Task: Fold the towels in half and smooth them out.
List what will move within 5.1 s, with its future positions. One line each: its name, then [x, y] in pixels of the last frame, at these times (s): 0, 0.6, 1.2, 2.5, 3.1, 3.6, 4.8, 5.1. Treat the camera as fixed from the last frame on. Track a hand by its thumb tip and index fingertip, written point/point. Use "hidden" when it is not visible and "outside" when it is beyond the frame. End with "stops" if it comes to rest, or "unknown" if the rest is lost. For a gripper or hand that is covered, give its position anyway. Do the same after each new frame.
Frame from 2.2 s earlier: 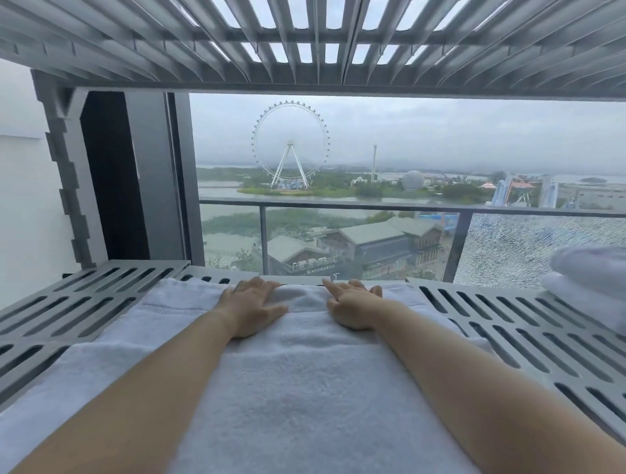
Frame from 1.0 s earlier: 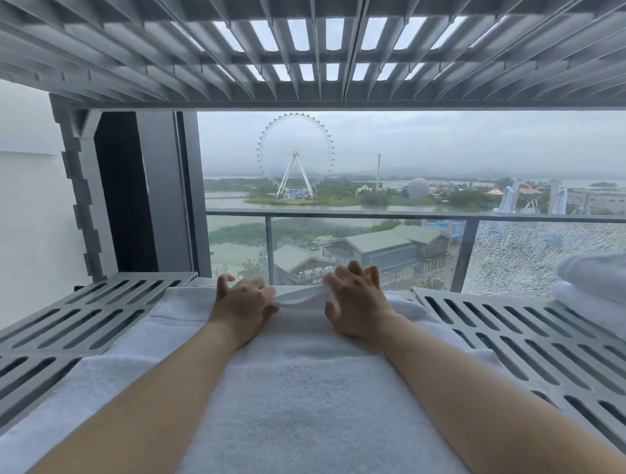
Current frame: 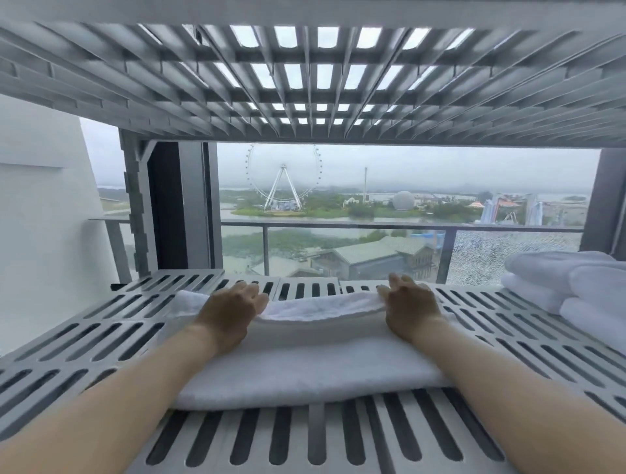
white towel: [315, 347] [308, 353] [306, 351] [283, 362] [265, 365] [254, 370] [248, 372] [247, 373]
left hand: [233, 307]/[258, 306] [208, 330]/[252, 321] [181, 362]/[223, 352] [139, 383]/[155, 369] [156, 406]/[157, 378] [111, 431]/[109, 385] [108, 398]/[108, 391] [107, 402]/[106, 397]
right hand: [396, 302]/[384, 292] [402, 321]/[376, 313] [338, 352]/[316, 327] [203, 375]/[202, 368] [176, 397]/[177, 382] [148, 398]/[154, 384] [148, 394]/[146, 385] [148, 393]/[151, 387]

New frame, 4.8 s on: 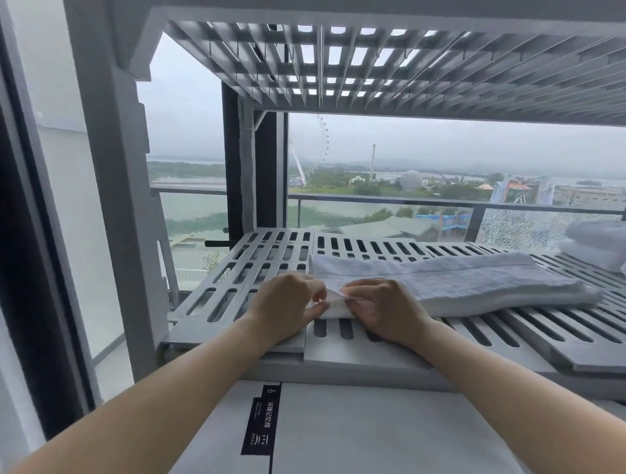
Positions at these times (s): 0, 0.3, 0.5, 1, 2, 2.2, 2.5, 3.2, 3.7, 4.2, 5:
white towel: [438, 282] [439, 283] [442, 281] [445, 283] [436, 284] [442, 284] [440, 280] [481, 282] [495, 283] [464, 280] [477, 280]
left hand: [331, 299]/[323, 297] [331, 302]/[323, 300] [329, 302]/[320, 299] [336, 301]/[342, 279] [379, 291]/[378, 296] [432, 288]/[426, 288] [486, 282]/[474, 286] [527, 289]/[526, 287] [560, 310]/[538, 297] [527, 295]/[508, 282] [562, 276]/[555, 274]
right hand: [349, 301]/[342, 296] [354, 299]/[349, 296] [353, 303]/[348, 299] [353, 309]/[348, 304] [485, 286]/[467, 284] [483, 284]/[462, 276] [508, 283]/[487, 279] [569, 287]/[551, 284] [575, 296]/[563, 289] [545, 283]/[536, 272] [569, 288]/[566, 277]

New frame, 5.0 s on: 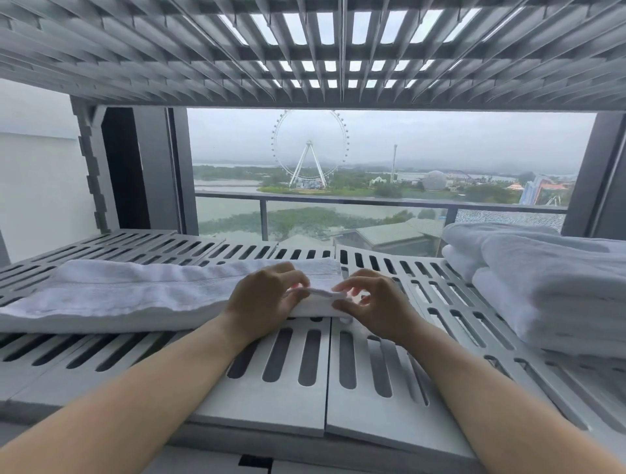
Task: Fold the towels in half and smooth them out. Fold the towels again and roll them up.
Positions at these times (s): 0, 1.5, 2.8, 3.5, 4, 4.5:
white towel: [186, 292] [179, 291] [178, 290] [169, 297] stops
left hand: [310, 290]/[309, 286] [311, 274]/[309, 261] [290, 297]/[281, 271] [187, 290]/[195, 274] [142, 292]/[149, 270] [133, 293]/[145, 269]
right hand: [333, 303]/[332, 291] [337, 263]/[344, 257] [287, 277]/[288, 270] [195, 287]/[207, 276] [150, 292]/[177, 275] [163, 291]/[190, 276]

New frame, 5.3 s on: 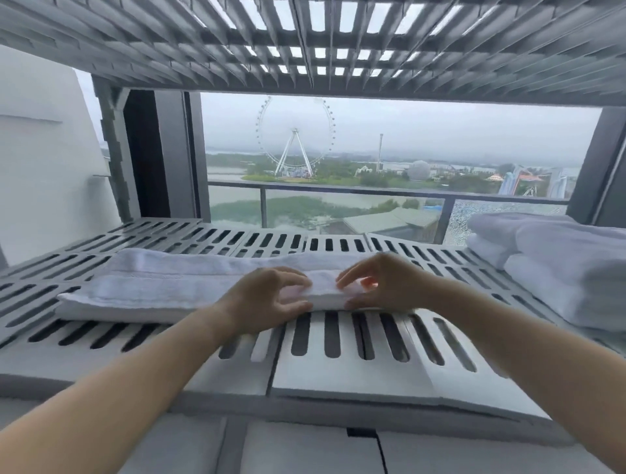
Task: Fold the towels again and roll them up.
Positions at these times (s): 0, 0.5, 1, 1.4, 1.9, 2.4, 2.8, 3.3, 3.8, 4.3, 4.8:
white towel: [235, 282] [261, 282] [280, 282] [281, 281] [283, 281] [283, 282] [282, 285] [276, 285] [259, 285] [254, 282] [246, 283]
left hand: [313, 305]/[313, 280] [380, 287]/[375, 277] [381, 287]/[374, 282] [387, 293]/[377, 288] [387, 287]/[384, 280] [384, 298]/[389, 294] [381, 292]/[373, 291] [367, 290]/[376, 280] [322, 289]/[329, 284] [266, 283]/[282, 278] [232, 284]/[253, 287]
right hand: [343, 305]/[334, 287] [382, 311]/[375, 285] [393, 301]/[386, 285] [394, 296]/[392, 292] [401, 285]/[392, 284] [398, 290]/[392, 287] [408, 295]/[401, 293] [407, 288]/[390, 286] [384, 282]/[371, 283] [339, 279]/[331, 279] [323, 280]/[320, 280]

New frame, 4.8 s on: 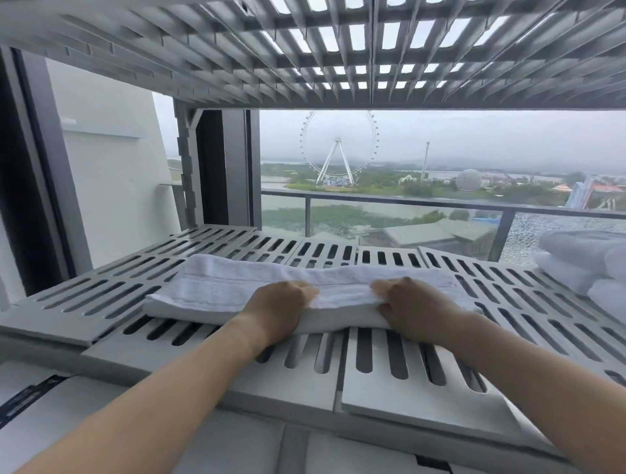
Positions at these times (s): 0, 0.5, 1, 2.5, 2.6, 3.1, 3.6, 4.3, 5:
white towel: [305, 293] [312, 297] [301, 295] [305, 296] [305, 296] [306, 296] [313, 292] [334, 277] [371, 274]
left hand: [292, 294]/[311, 297] [269, 296]/[300, 276] [237, 306]/[273, 281] [198, 283]/[206, 268] [185, 285]/[191, 268] [157, 281]/[154, 298] [178, 276]/[196, 268] [300, 260]/[311, 206] [328, 285]/[321, 248]
right hand: [383, 295]/[378, 295] [367, 304]/[337, 286] [358, 307]/[328, 299] [211, 296]/[231, 275] [178, 300]/[210, 275] [152, 318]/[199, 272] [197, 247]/[193, 258] [318, 196]/[328, 207] [406, 229]/[407, 231]

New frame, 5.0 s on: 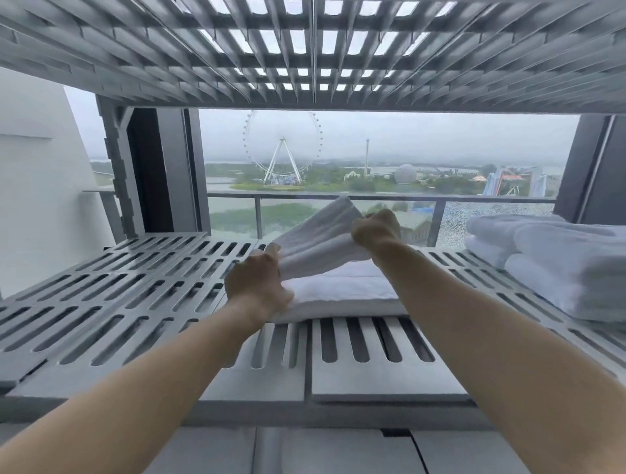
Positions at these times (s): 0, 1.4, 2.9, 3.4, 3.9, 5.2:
white towel: [328, 269] [331, 280] [341, 276] [332, 275] stops
left hand: [288, 284]/[278, 249] [271, 289]/[285, 272] [284, 286]/[314, 256] [284, 280]/[292, 257] [276, 283]/[287, 256] [274, 286]/[290, 257]
right hand: [356, 224]/[358, 226] [362, 251]/[368, 256] [390, 258]/[389, 263] [307, 293]/[310, 260] [311, 289]/[313, 262] [336, 286]/[332, 265]

